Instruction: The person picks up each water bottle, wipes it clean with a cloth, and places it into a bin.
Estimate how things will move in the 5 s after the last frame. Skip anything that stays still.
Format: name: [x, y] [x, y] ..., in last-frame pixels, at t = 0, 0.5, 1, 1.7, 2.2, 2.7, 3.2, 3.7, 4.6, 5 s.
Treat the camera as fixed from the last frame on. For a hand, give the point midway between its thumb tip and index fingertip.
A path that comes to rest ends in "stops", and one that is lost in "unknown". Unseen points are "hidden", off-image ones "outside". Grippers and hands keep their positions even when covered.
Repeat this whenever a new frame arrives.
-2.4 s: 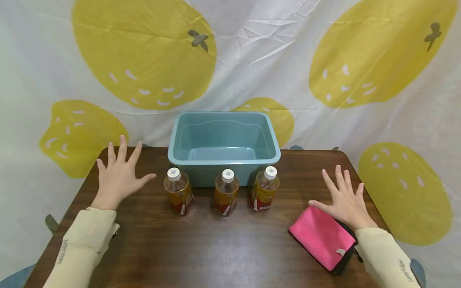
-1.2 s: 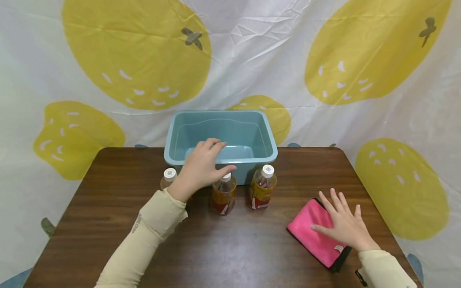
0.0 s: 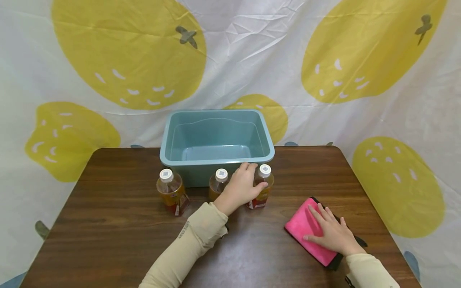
pink cloth with black edging: [316, 233] [316, 233] [316, 233] [317, 233] [317, 233] [316, 232] [314, 233] [312, 233] [293, 200] [283, 192]
right hand: [303, 217] [303, 220] [302, 222] [301, 222] [301, 222] [301, 221] [302, 222] [305, 220] [296, 190] [285, 182]

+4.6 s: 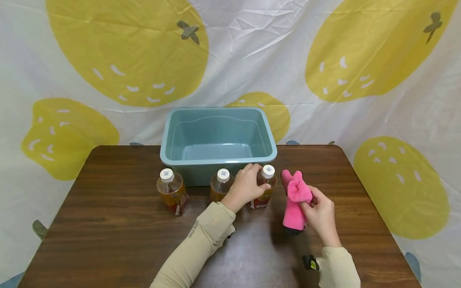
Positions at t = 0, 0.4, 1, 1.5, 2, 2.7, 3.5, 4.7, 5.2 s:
pink cloth with black edging: [296, 201] [286, 193] [279, 188] [279, 188] [279, 196] [275, 209] [279, 191] stops
right hand: [298, 190] [288, 183] [279, 180] [280, 181] [279, 190] [277, 195] [280, 185] [280, 181] [281, 185]

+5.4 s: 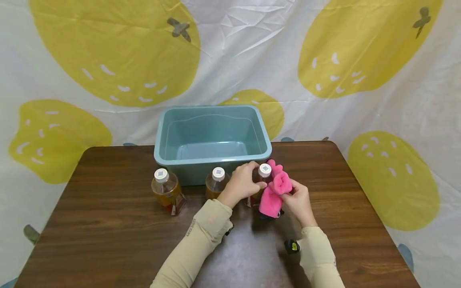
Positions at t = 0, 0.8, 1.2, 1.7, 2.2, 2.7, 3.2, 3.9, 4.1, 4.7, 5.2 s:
pink cloth with black edging: [276, 190] [272, 213] [276, 212] [284, 188] [277, 184] [277, 187] [273, 206] [277, 194] [276, 186] [273, 208] [274, 207]
right hand: [276, 185] [274, 200] [279, 200] [286, 180] [278, 176] [279, 182] [277, 197] [279, 188] [277, 180] [277, 198] [277, 197]

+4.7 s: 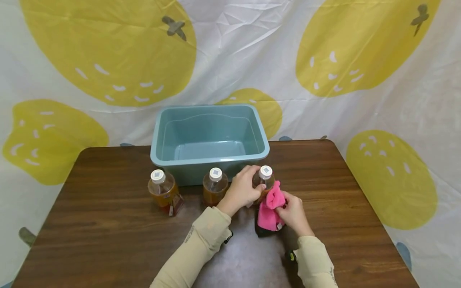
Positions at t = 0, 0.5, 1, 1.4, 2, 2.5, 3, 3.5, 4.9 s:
pink cloth with black edging: [272, 208] [272, 207] [274, 188] [273, 199] [270, 213] [276, 213] [283, 193] [278, 185] [277, 198]
right hand: [276, 198] [275, 196] [276, 182] [276, 192] [273, 201] [279, 201] [285, 186] [280, 178] [280, 191]

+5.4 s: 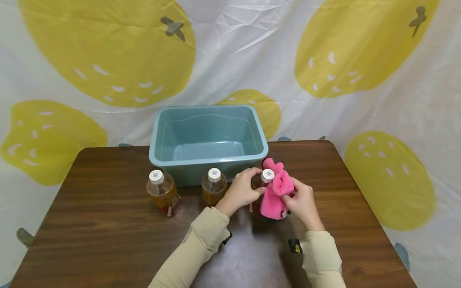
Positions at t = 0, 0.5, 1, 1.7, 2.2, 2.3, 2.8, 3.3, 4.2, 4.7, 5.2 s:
pink cloth with black edging: [277, 190] [272, 215] [277, 200] [278, 194] [270, 216] [271, 216] [271, 217] [284, 201] [277, 189] [279, 195] [277, 202]
right hand: [281, 186] [276, 205] [279, 193] [279, 188] [275, 206] [275, 206] [277, 207] [287, 194] [280, 183] [282, 190] [279, 195]

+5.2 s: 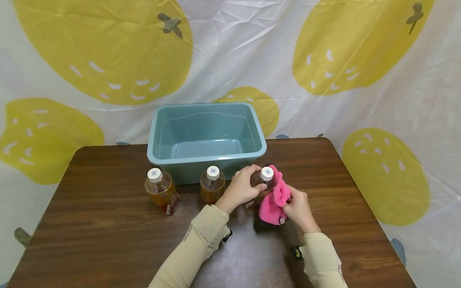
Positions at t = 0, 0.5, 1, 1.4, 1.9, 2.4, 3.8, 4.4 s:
pink cloth with black edging: [275, 199] [272, 210] [276, 187] [275, 203] [270, 212] [274, 186] [276, 197] [285, 192]
right hand: [278, 193] [276, 197] [277, 180] [277, 195] [275, 201] [275, 179] [279, 190] [289, 184]

